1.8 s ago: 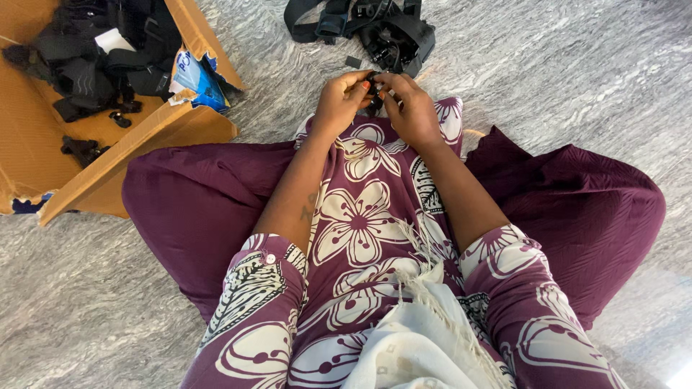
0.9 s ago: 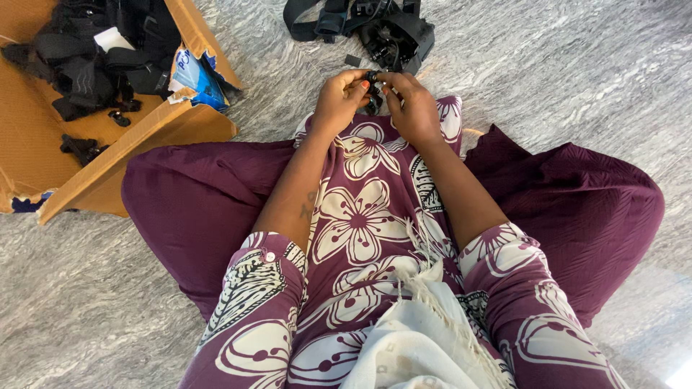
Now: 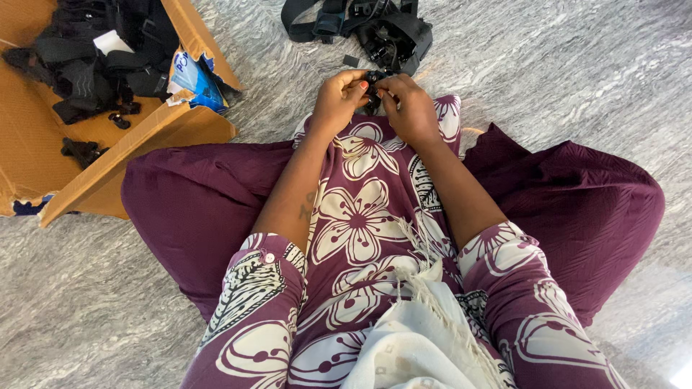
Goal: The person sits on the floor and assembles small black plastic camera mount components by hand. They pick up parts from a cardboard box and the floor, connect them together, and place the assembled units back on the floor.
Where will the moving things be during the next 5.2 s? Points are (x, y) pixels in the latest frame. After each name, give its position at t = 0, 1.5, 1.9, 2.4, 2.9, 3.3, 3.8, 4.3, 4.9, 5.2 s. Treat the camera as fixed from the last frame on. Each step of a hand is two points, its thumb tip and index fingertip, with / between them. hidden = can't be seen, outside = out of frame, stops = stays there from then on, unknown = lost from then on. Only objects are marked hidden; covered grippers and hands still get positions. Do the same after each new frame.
left hand: (365, 84)/(368, 73) (364, 84)/(367, 74) (369, 87)/(373, 77) (369, 90)/(373, 76) (369, 92)/(375, 76) (369, 95)/(375, 77) (371, 101)/(379, 81) (370, 97)/(377, 78) (367, 96)/(374, 76) (362, 86)/(363, 65)

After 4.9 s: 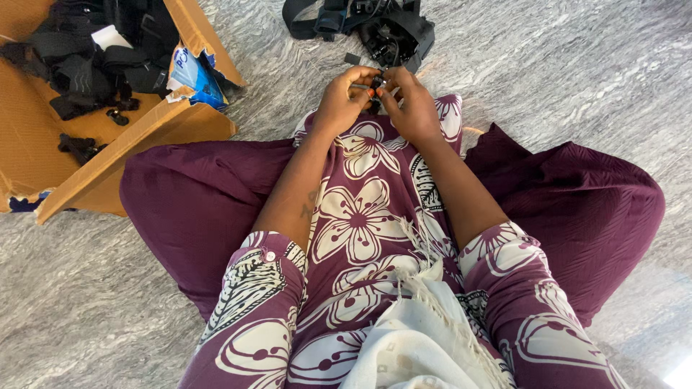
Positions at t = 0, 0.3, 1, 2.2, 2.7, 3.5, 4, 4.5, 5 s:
small black plastic mount adapter: (377, 81) (376, 77) (376, 86) hidden hidden (383, 82) (361, 75) (364, 77) (390, 89)
black plastic mount arm with metal nut: (374, 105) (372, 101) (371, 103) (382, 128) (390, 120) (411, 91) (409, 92) (391, 87) (374, 83)
left hand: (369, 93)/(377, 73) (365, 83)/(366, 62) (275, 33)/(292, 23) unknown
right hand: (382, 92)/(387, 77) (386, 90)/(387, 88) (370, 115)/(366, 82) (377, 145)/(369, 118) (385, 131)/(388, 114) (396, 99)/(398, 71) (401, 101)/(395, 73) (401, 102)/(400, 76) (396, 93)/(392, 68)

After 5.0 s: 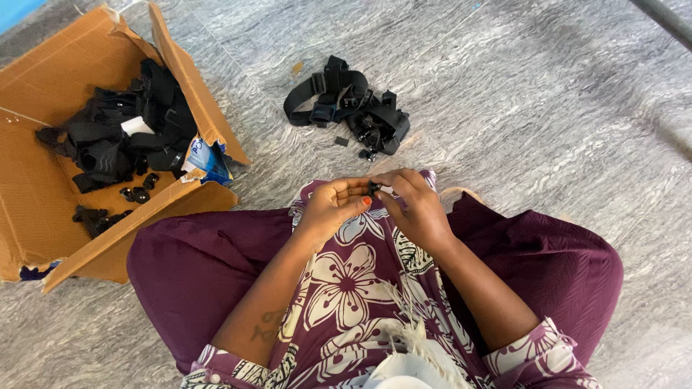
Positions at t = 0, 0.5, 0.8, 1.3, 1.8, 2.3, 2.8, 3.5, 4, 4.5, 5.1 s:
small black plastic mount adapter: (374, 189) (373, 184) (374, 178) (380, 187) (377, 187) (383, 188) (372, 187) (385, 193) (375, 192) (372, 174) (375, 188)
black plastic mount arm with metal nut: (361, 179) (347, 176) stops
left hand: (366, 199)/(369, 181) (366, 195)/(371, 174) (368, 192)/(369, 169) (377, 205)/(372, 203) (377, 201)/(367, 192) (375, 198)/(386, 200) (369, 198)/(362, 187) (384, 204)/(376, 196) (379, 204)/(368, 190) (364, 180)/(376, 194) (367, 193)/(378, 206)
right hand: (379, 196)/(375, 177) (383, 186)/(378, 178) (381, 190)/(382, 176) (381, 196)/(388, 184) (391, 176)/(390, 201) (383, 190)/(397, 185) (379, 182)/(380, 205) (385, 188)/(400, 188) (383, 182)/(390, 194) (374, 189)/(385, 174) (376, 195)/(389, 193)

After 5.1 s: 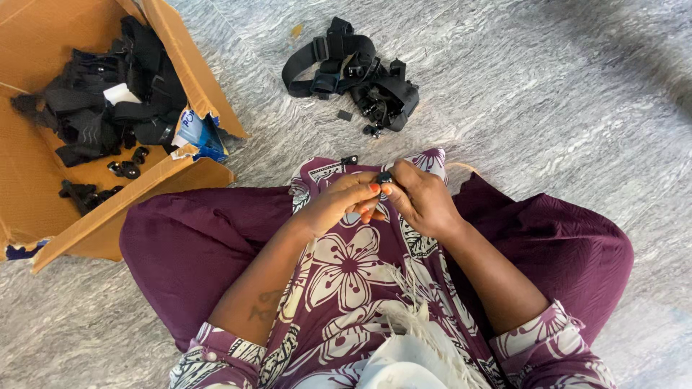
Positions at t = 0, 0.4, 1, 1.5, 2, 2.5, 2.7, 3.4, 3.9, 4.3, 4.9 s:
small black plastic mount adapter: (384, 179) (378, 186) (386, 176) (383, 183) hidden hidden hidden hidden (384, 201) (383, 178) (384, 168)
left hand: (375, 186)/(386, 198) (377, 201)/(365, 192) (378, 192)/(379, 189) (387, 192)/(375, 188) (386, 206)/(375, 204) (384, 215)/(377, 206) (384, 217)/(376, 206) (386, 222)/(377, 207) (382, 211)/(374, 202) (380, 190)/(376, 194) (374, 180)/(376, 168)
right hand: (384, 188)/(398, 185) (391, 181)/(390, 202) (377, 182)/(392, 170) (384, 167)/(391, 176) (389, 181)/(392, 185) (390, 191)/(392, 190) (391, 191)/(393, 191) (391, 193)/(393, 192) (391, 188)/(393, 188) (387, 185)/(391, 179) (394, 164)/(396, 186)

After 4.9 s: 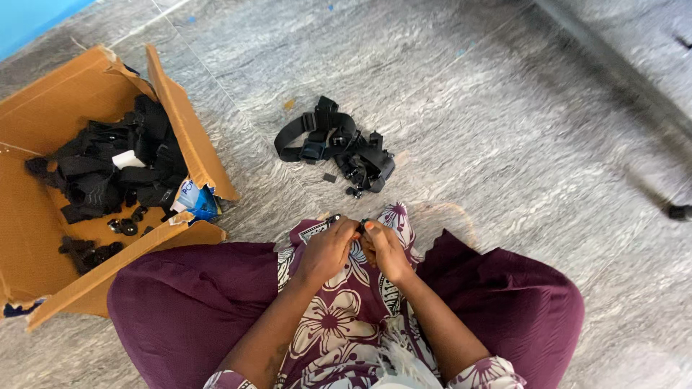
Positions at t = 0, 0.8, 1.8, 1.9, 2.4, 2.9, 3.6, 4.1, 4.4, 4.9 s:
left hand: (352, 237)/(354, 227) (355, 233)/(356, 225) (350, 229)/(347, 225) (351, 228)/(350, 227) (352, 231)/(350, 223) (352, 229)/(349, 229) (349, 221)/(355, 230) (353, 224)/(350, 226) (353, 229)/(351, 224) (353, 222)/(352, 230)
right hand: (370, 223)/(372, 243) (367, 211)/(370, 219) (359, 224)/(364, 217) (358, 223)/(365, 212) (370, 213)/(368, 238) (358, 216)/(364, 214) (359, 215)/(364, 212) (360, 215)/(363, 221) (362, 213)/(366, 225) (364, 218)/(364, 215)

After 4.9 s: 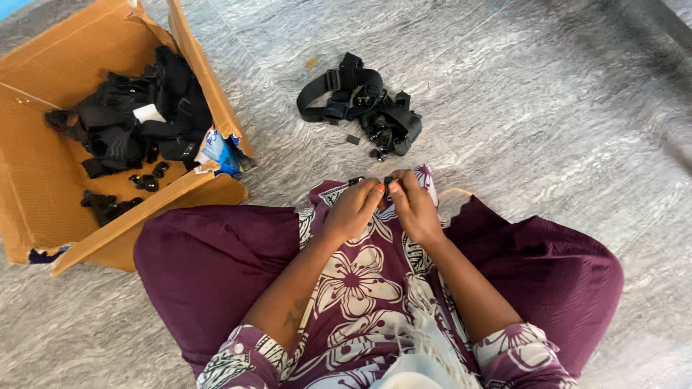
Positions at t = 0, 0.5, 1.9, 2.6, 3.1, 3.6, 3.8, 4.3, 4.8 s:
left hand: (382, 187)/(379, 196) (387, 200)/(380, 188) (384, 182)/(386, 176) (384, 184)/(389, 180) (386, 191)/(380, 183) (376, 180)/(374, 189) (379, 182)/(375, 184) stops
right hand: (394, 183)/(393, 181) (402, 178)/(398, 201) (396, 184)/(387, 201) (393, 178)/(401, 184) (398, 175)/(393, 195) (383, 187)/(392, 173) (386, 180)/(389, 182) (404, 171)/(398, 191) (393, 176)/(390, 187)

